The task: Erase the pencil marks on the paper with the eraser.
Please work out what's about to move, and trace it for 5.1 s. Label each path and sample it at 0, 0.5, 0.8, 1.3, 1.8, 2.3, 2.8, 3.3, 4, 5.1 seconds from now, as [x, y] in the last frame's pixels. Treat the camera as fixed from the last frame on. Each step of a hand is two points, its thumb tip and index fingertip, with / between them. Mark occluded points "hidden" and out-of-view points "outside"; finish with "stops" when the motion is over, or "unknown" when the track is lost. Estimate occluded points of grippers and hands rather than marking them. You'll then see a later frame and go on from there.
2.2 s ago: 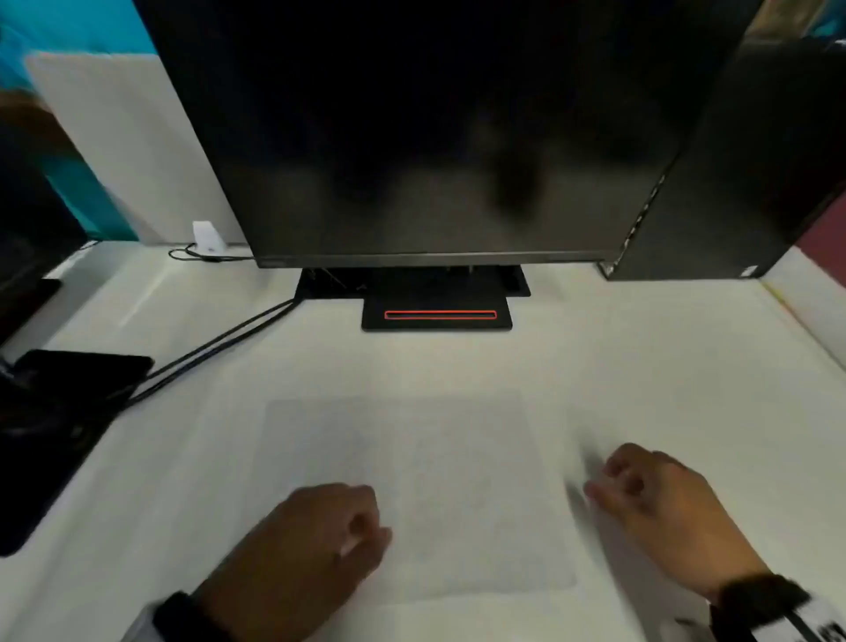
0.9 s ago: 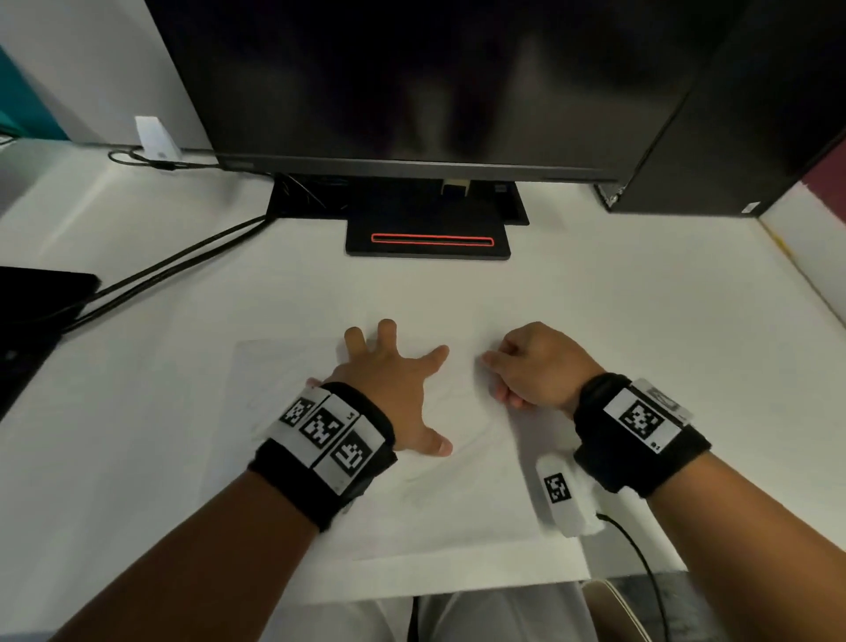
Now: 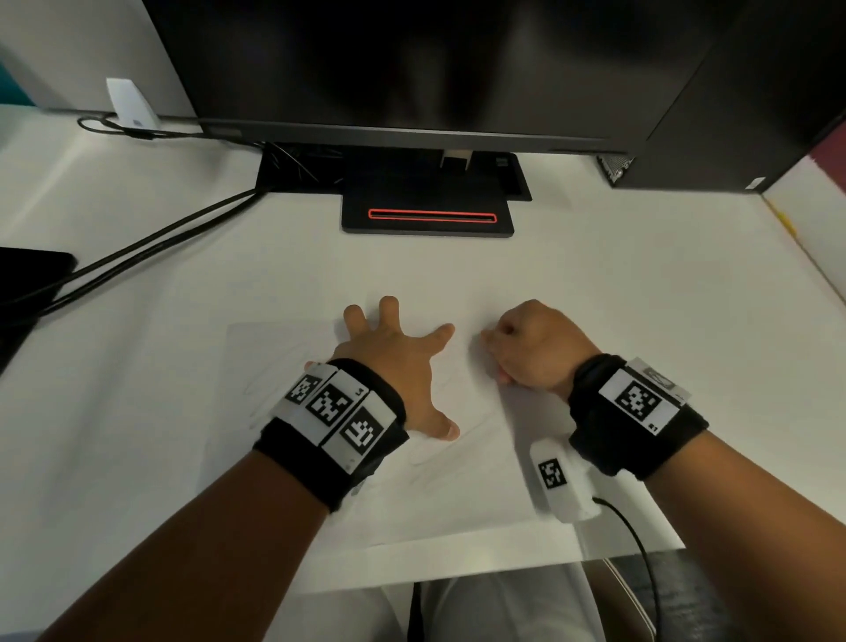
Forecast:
right hand: [488, 329]/[495, 369] [478, 326]/[487, 361] [471, 332]/[485, 364] [483, 331]/[496, 365] [462, 357]/[482, 388] [455, 356]/[478, 387] [457, 369]/[479, 396] [486, 360]/[503, 391] [480, 383]/[501, 416] [500, 372]/[520, 403]

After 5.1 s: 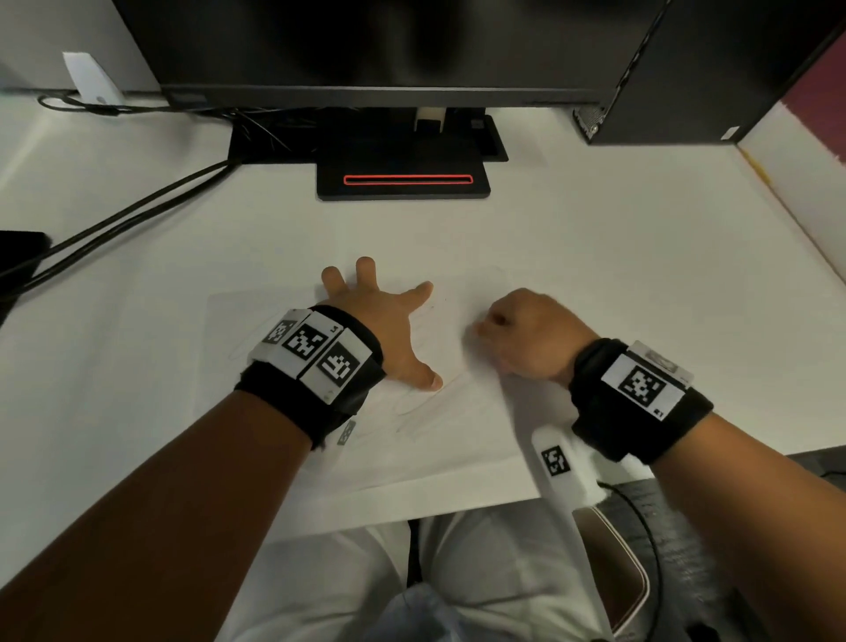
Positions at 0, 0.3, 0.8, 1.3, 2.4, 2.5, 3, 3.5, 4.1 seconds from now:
left hand: [441, 383]/[425, 286] [440, 383]/[425, 285] [441, 384]/[424, 286] [441, 383]/[425, 286] [445, 428]/[448, 311] stops
right hand: [479, 325]/[499, 354] [485, 323]/[502, 353] [488, 337]/[512, 366] [481, 354]/[504, 383] [492, 352]/[514, 380] [476, 381]/[503, 406] [487, 388]/[518, 413] [492, 394]/[521, 418] [469, 403]/[500, 425]

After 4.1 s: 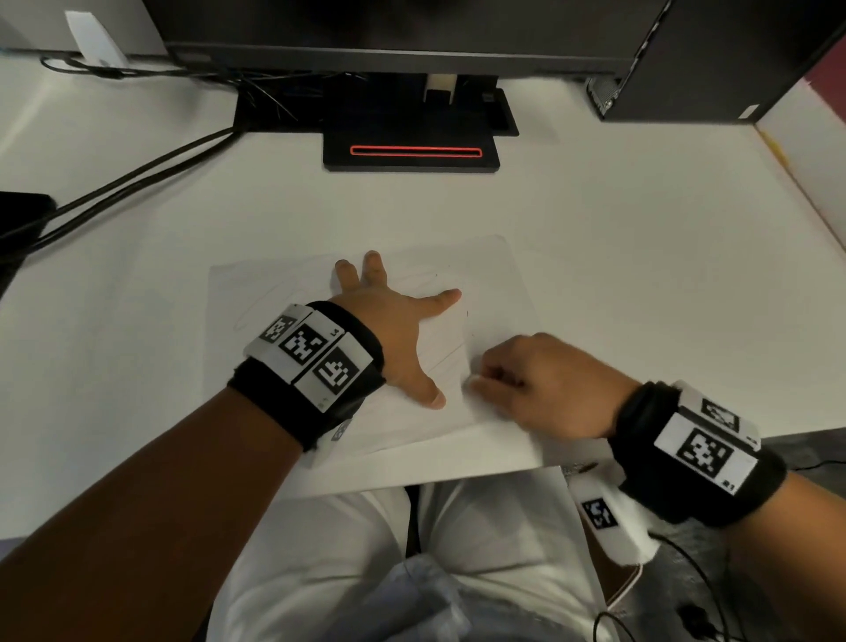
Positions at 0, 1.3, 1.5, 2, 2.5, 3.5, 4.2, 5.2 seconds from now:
small white eraser: hidden hidden hidden hidden hidden hidden [458, 336] [492, 309]
left hand: [446, 403]/[454, 285] [444, 405]/[452, 286] [442, 406]/[452, 286] [442, 404]/[450, 284] [441, 404]/[451, 285] [435, 408]/[420, 265] [412, 423]/[399, 266] [379, 432]/[365, 278]
right hand: [472, 373]/[503, 396] [449, 381]/[486, 400] [458, 349]/[490, 371] [464, 324]/[491, 348] [448, 337]/[480, 363] [433, 325]/[462, 348] [442, 325]/[447, 344] [493, 302]/[464, 321]

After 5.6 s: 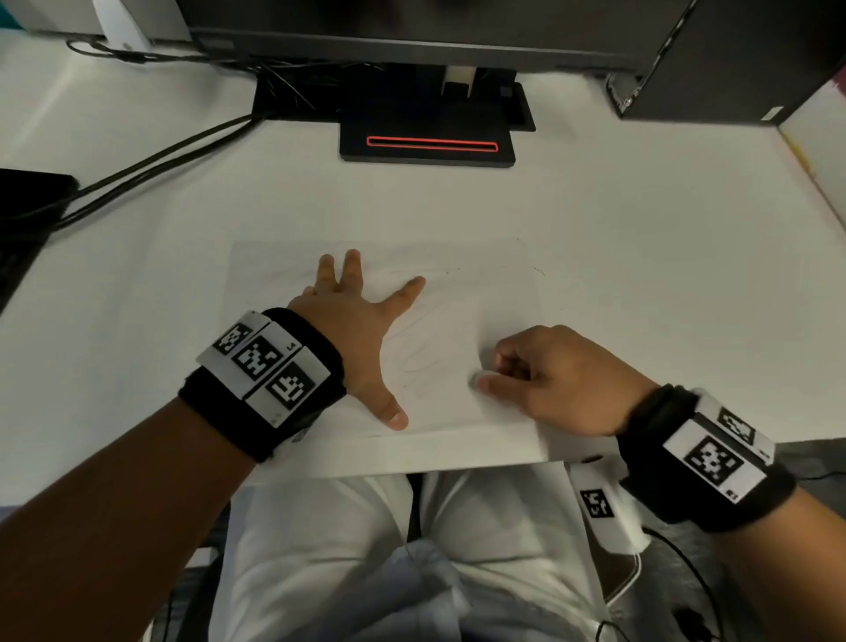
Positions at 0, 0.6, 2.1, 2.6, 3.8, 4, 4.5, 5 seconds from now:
small white eraser: [477, 379] [527, 343] [462, 284] hidden [554, 231] [505, 238] hidden hidden
left hand: [402, 431]/[418, 275] [400, 434]/[412, 274] [429, 367]/[405, 272] [433, 371]/[421, 261] [428, 377]/[406, 256] [429, 374]/[406, 256] [430, 374]/[414, 258] [430, 373]/[414, 255]
right hand: [476, 378]/[519, 393] [528, 335]/[566, 362] [463, 267]/[444, 298] [474, 293]/[497, 322] [551, 223]/[535, 236] [499, 235]/[476, 255] [457, 268]/[469, 299] [441, 266]/[459, 298]

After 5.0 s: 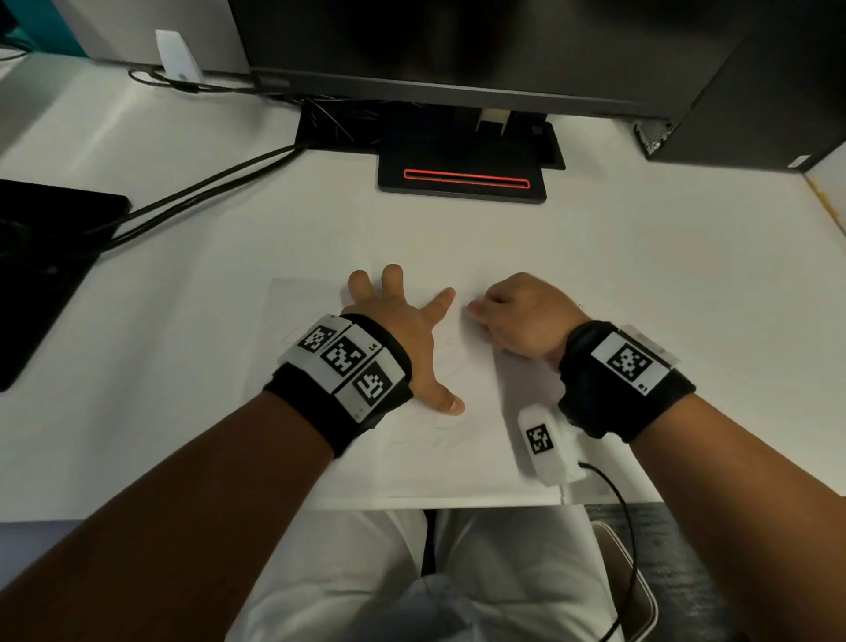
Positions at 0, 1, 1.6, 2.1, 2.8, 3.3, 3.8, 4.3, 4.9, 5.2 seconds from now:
small white eraser: hidden hidden hidden hidden hidden hidden hidden hidden [570, 305] [481, 337]
left hand: [461, 406]/[448, 287] [461, 409]/[445, 288] [470, 373]/[476, 296] [452, 369]/[489, 289] [440, 388]/[491, 284] [439, 385]/[489, 285] [439, 383]/[487, 283] [442, 382]/[487, 282] [407, 386]/[419, 304] [398, 392]/[415, 307]
right hand: [475, 299]/[492, 332] [491, 311]/[511, 342] [506, 304]/[518, 342] [483, 316]/[502, 349] [492, 304]/[514, 336] [478, 329]/[502, 363] [465, 361]/[496, 393] [486, 351]/[513, 384] [563, 294]/[550, 313] [481, 318]/[456, 349]

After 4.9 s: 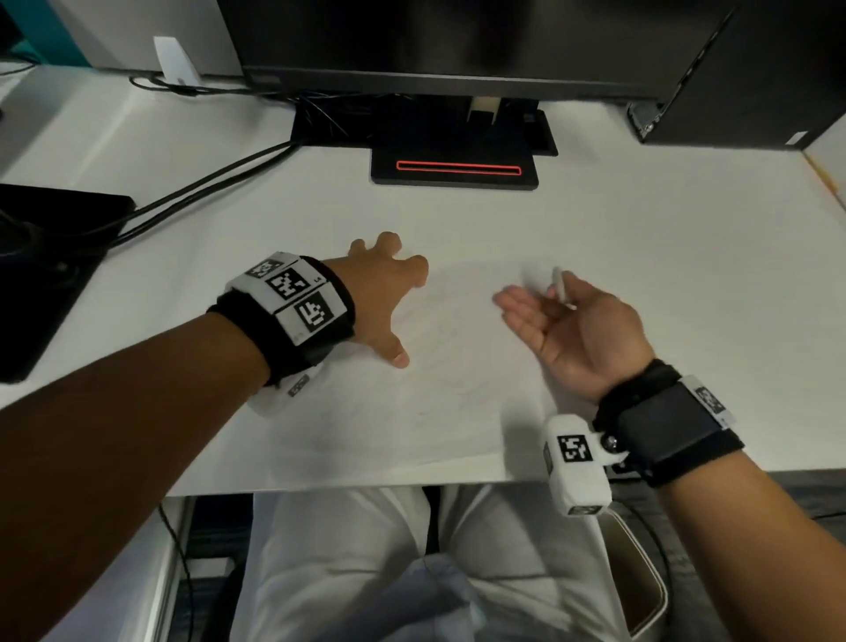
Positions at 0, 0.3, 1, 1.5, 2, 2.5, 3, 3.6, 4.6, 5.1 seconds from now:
small white eraser: [559, 285] [473, 319] [590, 248] [530, 300] [505, 326] [478, 354] [486, 394] [473, 426] [470, 407] [458, 405]
left hand: [402, 369]/[413, 290] [394, 375]/[409, 294] [378, 383]/[419, 288] [444, 426]/[439, 301] [444, 426]/[450, 307] [443, 429]/[448, 309] [450, 417]/[467, 328] [456, 461]/[467, 332] [451, 467]/[464, 330] [452, 468]/[465, 329]
right hand: [553, 275]/[539, 293] [472, 301]/[448, 331] [584, 246]/[580, 266] [524, 288]/[524, 308] [537, 295]/[555, 320] [473, 334]/[468, 358] [488, 389]/[522, 418] [470, 424]/[512, 447] [466, 400]/[504, 427] [452, 405]/[490, 427]

